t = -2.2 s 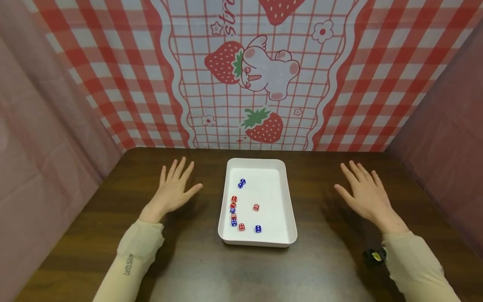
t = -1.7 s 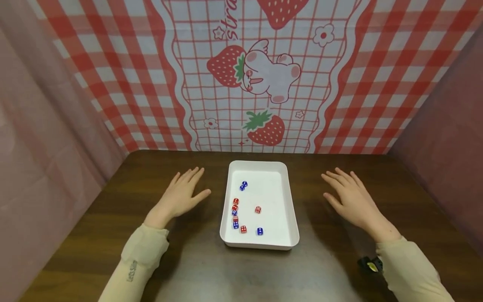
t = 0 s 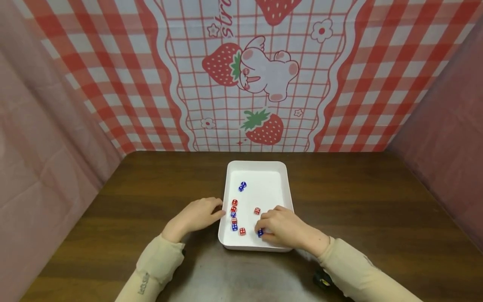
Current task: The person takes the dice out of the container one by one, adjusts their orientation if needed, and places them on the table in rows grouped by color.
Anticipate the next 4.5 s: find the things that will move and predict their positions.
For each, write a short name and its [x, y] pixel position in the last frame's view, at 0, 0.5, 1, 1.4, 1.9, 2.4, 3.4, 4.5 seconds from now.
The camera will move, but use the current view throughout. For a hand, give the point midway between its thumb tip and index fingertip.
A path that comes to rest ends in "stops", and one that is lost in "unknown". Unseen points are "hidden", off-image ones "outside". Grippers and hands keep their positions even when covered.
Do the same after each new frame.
blue die: [260, 233] [263, 229] [271, 219] [280, 210] [290, 197] [304, 186] [317, 180] [320, 182]
right hand: [263, 232] [266, 228] [273, 219] [282, 210] [293, 197] [306, 185] [321, 179] [322, 177]

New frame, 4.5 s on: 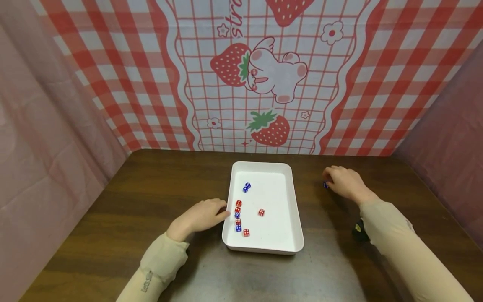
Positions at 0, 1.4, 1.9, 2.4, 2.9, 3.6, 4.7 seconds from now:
blue die: [248, 185] [248, 185] [248, 185] [248, 185] [248, 185] [251, 186] [259, 180]
right hand: [328, 180] [281, 172] [264, 170] [255, 175] [253, 182] [254, 186] [262, 181]

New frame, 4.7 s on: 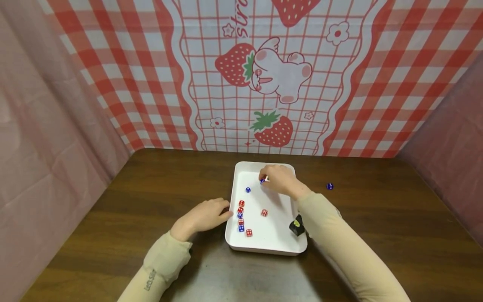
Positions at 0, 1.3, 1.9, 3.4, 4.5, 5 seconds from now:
blue die: [263, 180] [285, 174] [302, 176] [332, 190] [332, 196] [332, 196]
right hand: [265, 181] [286, 173] [304, 175] [334, 190] [331, 191] [322, 187]

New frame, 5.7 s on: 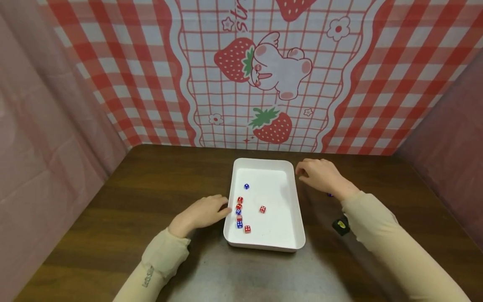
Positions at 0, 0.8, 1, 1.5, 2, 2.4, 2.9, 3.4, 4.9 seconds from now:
blue die: [246, 186] [246, 186] [246, 186] [246, 186] [246, 186] [248, 187] [251, 187] [257, 184] [297, 180]
right hand: [302, 175] [278, 168] [272, 168] [259, 176] [252, 185] [251, 189] [255, 189] [261, 187] [298, 183]

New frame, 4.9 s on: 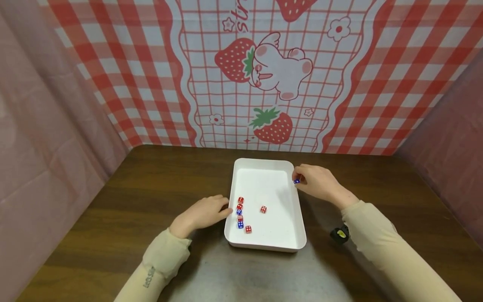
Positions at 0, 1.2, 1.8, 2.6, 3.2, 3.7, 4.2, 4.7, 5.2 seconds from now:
blue die: [297, 180] [331, 192] [335, 199] hidden hidden hidden [335, 202] stops
right hand: [298, 183] [332, 194] [336, 199] [328, 195] [303, 194] [280, 199] [260, 209] [247, 221] [248, 224]

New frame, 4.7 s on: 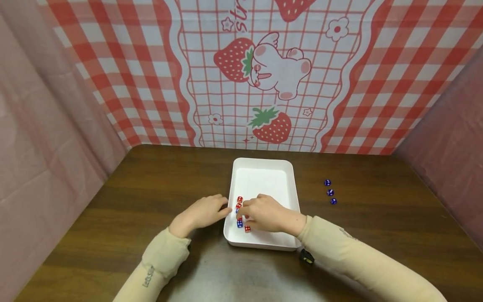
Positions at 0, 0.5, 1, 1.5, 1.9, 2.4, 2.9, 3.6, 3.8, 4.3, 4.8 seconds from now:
blue die: [239, 224] [244, 225] [248, 226] [253, 223] [263, 215] [288, 205] [306, 202] [327, 204] [331, 207] [337, 210] [336, 209]
right hand: [246, 220] [248, 224] [253, 223] [260, 221] [266, 214] [289, 206] [309, 201] [329, 204] [333, 206] [341, 209] [341, 207]

